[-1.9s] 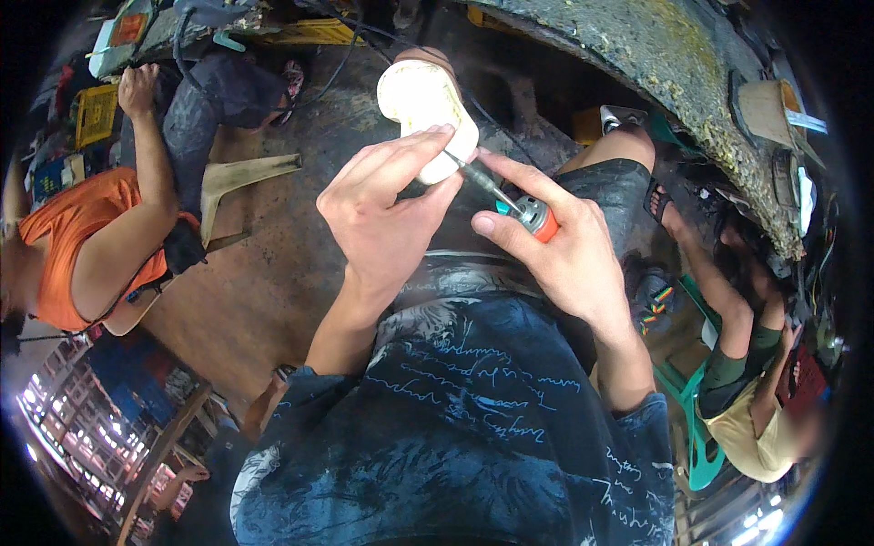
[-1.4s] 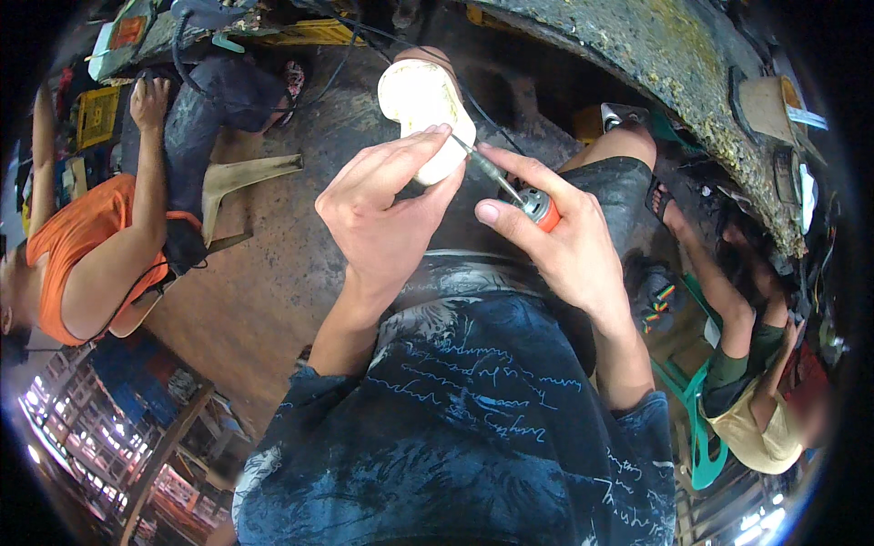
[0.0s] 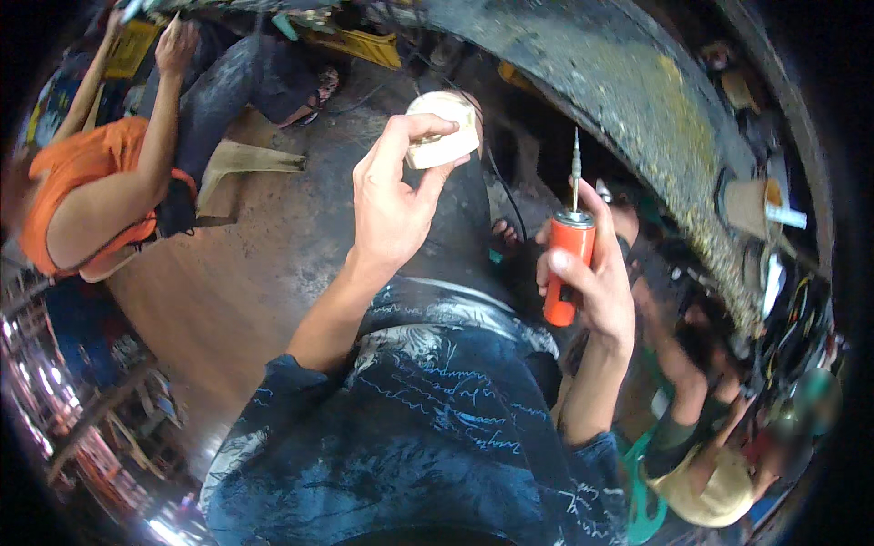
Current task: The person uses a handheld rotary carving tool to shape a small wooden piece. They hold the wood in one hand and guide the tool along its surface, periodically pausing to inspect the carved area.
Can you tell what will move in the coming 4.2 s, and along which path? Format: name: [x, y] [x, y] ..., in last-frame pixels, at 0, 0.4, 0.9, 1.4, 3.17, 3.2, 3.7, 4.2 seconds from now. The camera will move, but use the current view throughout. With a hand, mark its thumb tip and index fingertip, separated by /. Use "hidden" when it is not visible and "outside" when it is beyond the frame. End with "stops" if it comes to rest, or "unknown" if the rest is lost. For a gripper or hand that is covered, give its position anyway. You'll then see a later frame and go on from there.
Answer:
pale sole-shaped piece: [445, 131] [405, 123] [496, 117] [571, 139] [490, 150] [490, 149] [526, 175] [588, 203]
orange rotary tool: [568, 257] [609, 201] [624, 47] [630, 66] stops
flat stained metal knife: hidden hidden hidden hidden [781, 250] [781, 253] [764, 276] [724, 256]
left hand: [461, 159]/[445, 127] [446, 121]/[376, 80] [540, 148]/[513, 81] [487, 93]/[468, 4] [450, 178]/[453, 166] [450, 179]/[452, 168] [482, 204]/[487, 187] [552, 224]/[565, 202]
right hand: [544, 252]/[573, 181] [572, 230]/[634, 134] [607, 59]/[633, 11] [610, 159]/[615, 121] [800, 267]/[790, 266] [800, 271]/[789, 271] [775, 299]/[771, 289] [739, 277]/[729, 262]

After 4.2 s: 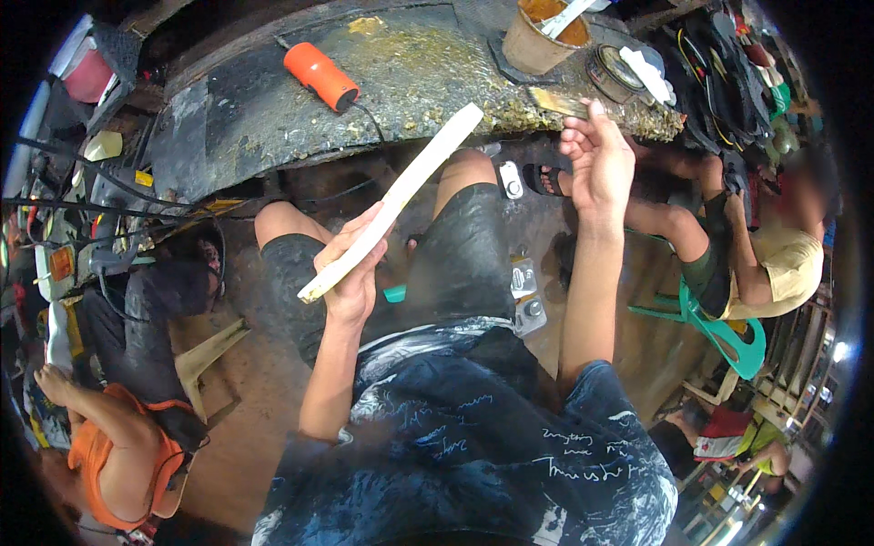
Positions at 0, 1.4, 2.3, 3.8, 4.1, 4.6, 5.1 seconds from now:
flat stained metal knife: [567, 105] [508, 139] [464, 203] [536, 101] [529, 137] [450, 225] [391, 329]
left hand: [382, 249]/[371, 227] [382, 244]/[375, 228] [385, 238]/[373, 212] [393, 229]/[388, 209] [389, 235]/[385, 219] [402, 241]/[388, 222] [416, 240]/[399, 210]
right hand: [597, 106]/[579, 104] [525, 131]/[521, 122] [480, 201]/[478, 186] [550, 93]/[548, 88] [566, 129]/[550, 124] [482, 213]/[472, 199] [406, 343]/[403, 333]

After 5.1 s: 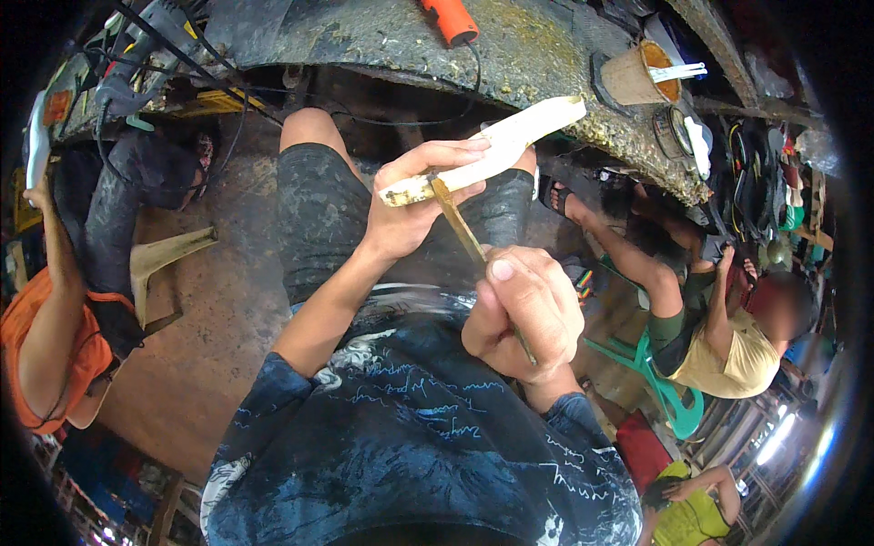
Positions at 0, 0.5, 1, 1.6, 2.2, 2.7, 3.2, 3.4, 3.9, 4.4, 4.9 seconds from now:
pale sole-shaped piece: [486, 156] [487, 156] [488, 157] [489, 157] [482, 152] [329, 142] [307, 164] [286, 187] [283, 247] stops
orange rotary tool: [449, 14] [449, 14] [449, 14] [449, 14] [449, 14] [449, 14] [449, 14] outside [493, 122] [410, 192] [407, 193]
flat stained metal knife: [479, 261] [473, 264] [478, 257] [494, 255] [599, 200] [672, 118] hidden hidden hidden hidden hidden
left hand: [478, 192]/[478, 157] [481, 192]/[481, 159] [482, 193]/[481, 160] [484, 194]/[483, 159] [461, 188]/[457, 158] [288, 198]/[282, 167] [276, 222]/[272, 190] [266, 247]/[258, 216] [270, 299]/[271, 269] [276, 292]/[267, 274] [278, 292]/[267, 271]
right hand: [485, 282]/[500, 266] [479, 279]/[498, 262] [473, 274]/[482, 260] [493, 264]/[514, 252] [620, 219]/[633, 211] [681, 88]/[676, 100] [461, 6]/outside [422, 13]/[468, 5] [491, 142]/[491, 99] [378, 209]/[409, 184] [372, 209]/[409, 187]

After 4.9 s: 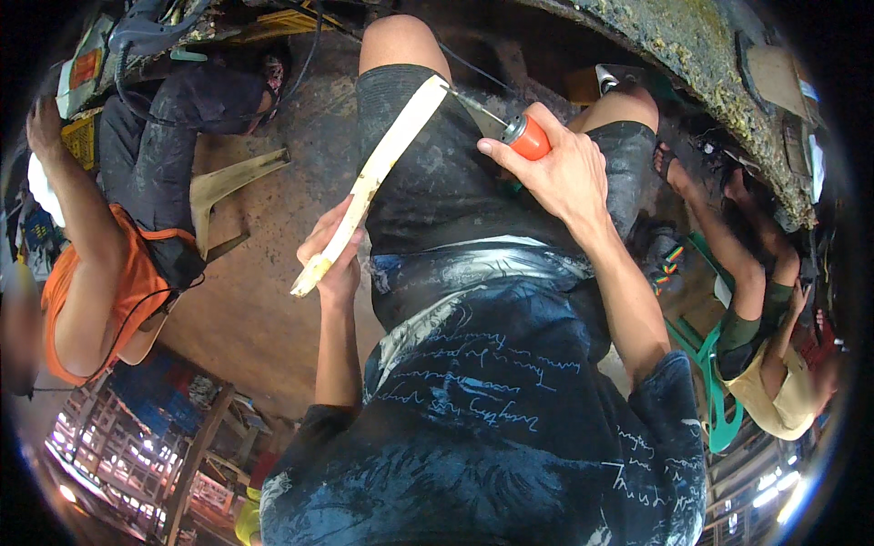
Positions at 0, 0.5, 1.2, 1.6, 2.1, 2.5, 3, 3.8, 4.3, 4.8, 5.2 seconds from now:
orange rotary tool: [526, 135] [522, 135] [520, 132] [513, 143] [515, 144] [513, 147] [510, 148] [507, 156] [504, 157] [509, 142] [504, 149]
right hand: [482, 149]/[525, 127] [477, 147]/[522, 125] [477, 146]/[521, 129] [472, 156]/[512, 133] [472, 154]/[510, 137] [471, 159]/[509, 139] [468, 158]/[508, 137] [466, 169]/[505, 142] [464, 170]/[504, 143] [468, 151]/[510, 129] [464, 161]/[506, 137]

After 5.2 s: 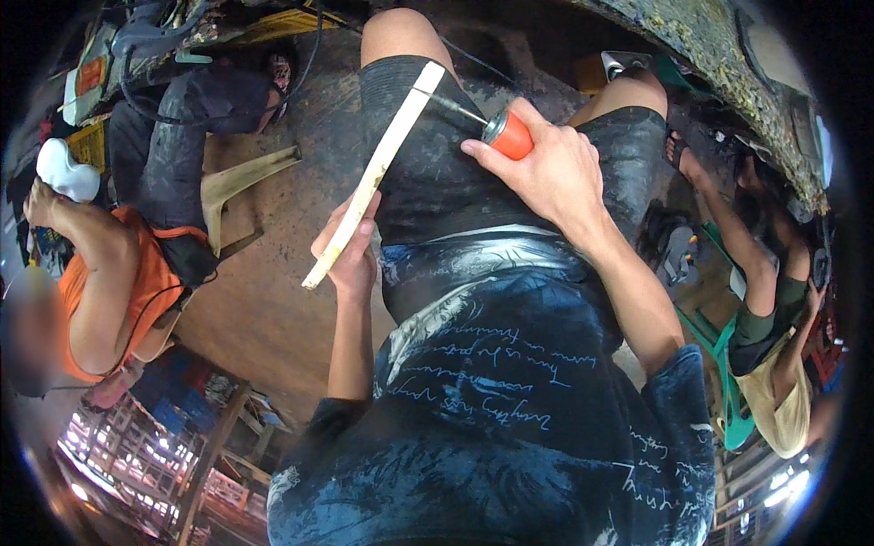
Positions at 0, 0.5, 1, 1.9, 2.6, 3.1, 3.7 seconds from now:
orange rotary tool: [508, 134] [501, 148] [500, 149] [502, 148] [503, 145] [500, 148] [499, 155]
right hand: [469, 148]/[511, 124] [459, 167]/[501, 141] [462, 165]/[505, 138] [465, 163]/[504, 137] [463, 162]/[507, 133] [464, 166]/[503, 138] [460, 174]/[501, 149]

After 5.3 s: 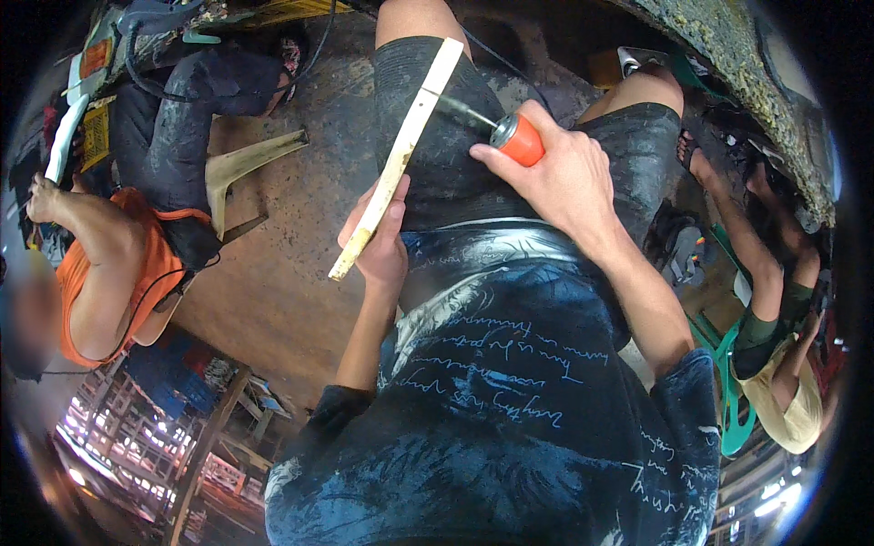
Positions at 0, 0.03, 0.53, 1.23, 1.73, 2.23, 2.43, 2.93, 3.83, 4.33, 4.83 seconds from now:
pale sole-shaped piece: [397, 160] [398, 160] [397, 158] [397, 157] [399, 156] [408, 151] [410, 150] [398, 127] [413, 129] stops
orange rotary tool: [516, 139] [514, 142] [508, 164] [504, 182] [499, 195] [499, 210] [495, 226] [545, 180] [523, 196] stops
left hand: [392, 200]/[384, 178] [393, 200]/[384, 178] [392, 200]/[383, 177] [395, 202]/[382, 173] [397, 198]/[390, 173] [408, 187]/[398, 165] [416, 185]/[402, 163] [414, 172]/[389, 143] [434, 165]/[415, 135] stops
right hand: [481, 151]/[522, 128] [477, 156]/[518, 132] [472, 183]/[511, 156] [469, 199]/[509, 172] [464, 215]/[502, 180] [458, 235]/[497, 200] [457, 248]/[496, 209] [495, 191]/[529, 169] [480, 200]/[511, 179] stops

